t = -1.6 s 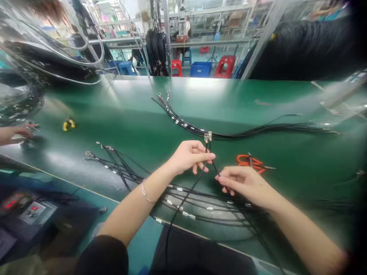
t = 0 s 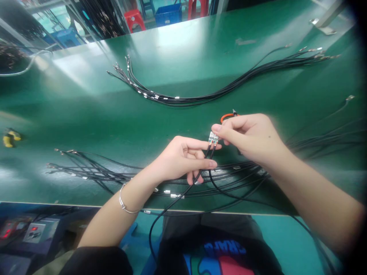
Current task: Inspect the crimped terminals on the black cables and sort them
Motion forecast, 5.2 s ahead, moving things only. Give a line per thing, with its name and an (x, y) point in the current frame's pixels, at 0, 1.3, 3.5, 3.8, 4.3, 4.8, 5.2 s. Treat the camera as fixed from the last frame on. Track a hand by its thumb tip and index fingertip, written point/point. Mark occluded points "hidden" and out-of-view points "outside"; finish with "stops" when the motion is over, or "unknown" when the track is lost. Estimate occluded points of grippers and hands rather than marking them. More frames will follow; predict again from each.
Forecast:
black cable with crimped terminals: hidden hidden hidden hidden (191, 78) (174, 173) (176, 165)
left hand: (222, 168)/(222, 147) (221, 167)/(225, 149) (191, 111)/(190, 117) (177, 113)/(179, 120) (160, 100)/(181, 113) (188, 128)/(192, 130) (175, 123)/(177, 119)
right hand: (210, 127)/(227, 144) (202, 140)/(220, 153) unknown

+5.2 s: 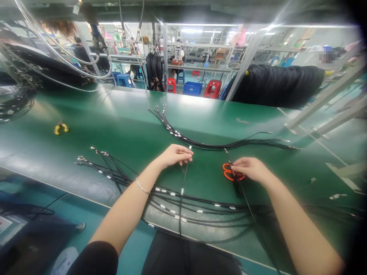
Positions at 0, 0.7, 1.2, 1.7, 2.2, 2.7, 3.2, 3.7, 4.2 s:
black cable with crimped terminals: (182, 191) (198, 192) (198, 200) (200, 206) (201, 205) (203, 206) (204, 207) (202, 207) (201, 205)
left hand: (193, 156)/(193, 155) (208, 163)/(197, 164) (216, 180)/(205, 177) (222, 192)/(217, 186) (222, 191)/(220, 185) (223, 191)/(220, 187) (224, 190)/(221, 187) (224, 193)/(224, 188) (224, 193)/(221, 189)
right hand: (228, 169)/(234, 168) (209, 181)/(206, 182) (212, 183)/(208, 182) (214, 169)/(223, 185) (212, 171)/(221, 183) (211, 170)/(219, 184) (210, 170)/(220, 185) (212, 169)/(223, 185) (214, 169)/(224, 185)

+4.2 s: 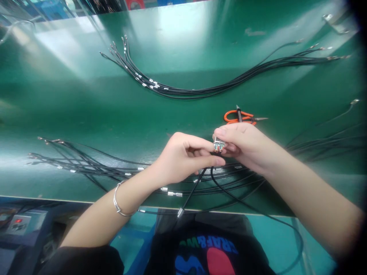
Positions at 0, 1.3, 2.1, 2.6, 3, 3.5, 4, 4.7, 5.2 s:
black cable with crimped terminals: (196, 186) (204, 189) stops
black utility knife: (240, 115) (298, 99) (260, 137) (258, 140) (259, 137) (259, 132) (262, 128) (263, 129) (265, 127)
left hand: (230, 165)/(225, 156) (227, 153)/(223, 120) (232, 160)/(226, 138) (232, 161)/(226, 136) (234, 163)/(226, 137) (232, 162)/(227, 136) (232, 162)/(225, 136) (233, 163)/(226, 137) (229, 161)/(227, 138)
right hand: (212, 130)/(230, 148) (269, 92)/(258, 82) (236, 134)/(221, 129) (238, 135)/(221, 131) unknown

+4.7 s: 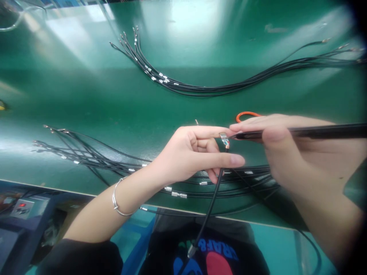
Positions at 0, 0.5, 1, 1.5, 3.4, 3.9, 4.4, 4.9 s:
black cable with crimped terminals: (215, 193) (216, 193) (216, 193) (215, 194) (216, 193) (211, 193) (210, 191) (182, 177)
black utility knife: (302, 133) (303, 131) (304, 134) (303, 130) hidden hidden hidden (232, 166)
left hand: (255, 170)/(244, 139) (250, 167)/(245, 140) (249, 165)/(246, 138) (248, 168)/(246, 141) (255, 171)/(247, 141) (249, 166)/(240, 137) (241, 156)/(235, 130) (216, 128)/(214, 139)
right hand: (263, 127)/(246, 126) (262, 127)/(246, 125) (254, 132)/(245, 126) (267, 123)/(246, 128) unknown

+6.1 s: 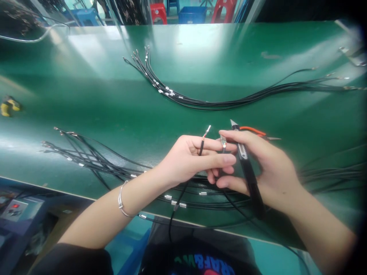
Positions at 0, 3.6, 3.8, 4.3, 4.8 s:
black cable with crimped terminals: hidden (194, 166) (193, 164) (203, 175) (204, 177)
black utility knife: (248, 168) (206, 153) stops
left hand: (238, 161)/(241, 149) (198, 133)/(200, 138) (197, 117)/(199, 120) (220, 137)/(212, 143) (221, 139)/(213, 145)
right hand: (213, 178)/(219, 136) (298, 137)/(292, 141) (249, 131)/(247, 133) (220, 169)/(222, 179) (218, 170)/(216, 178)

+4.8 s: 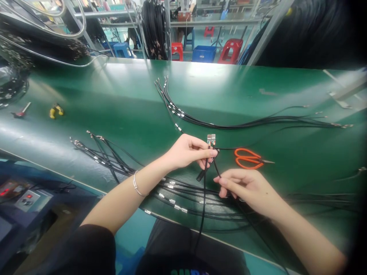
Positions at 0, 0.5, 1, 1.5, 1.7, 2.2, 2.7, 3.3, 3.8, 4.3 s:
black cable with crimped terminals: (205, 192) (221, 224) outside outside hidden hidden hidden hidden hidden hidden
black cable with crimped terminals: (227, 149) (227, 149) (227, 149) (227, 149) (227, 149) (225, 136) (189, 198) (194, 195) (203, 193) (216, 191)
left hand: (219, 154)/(213, 159) (205, 133)/(201, 134) unknown

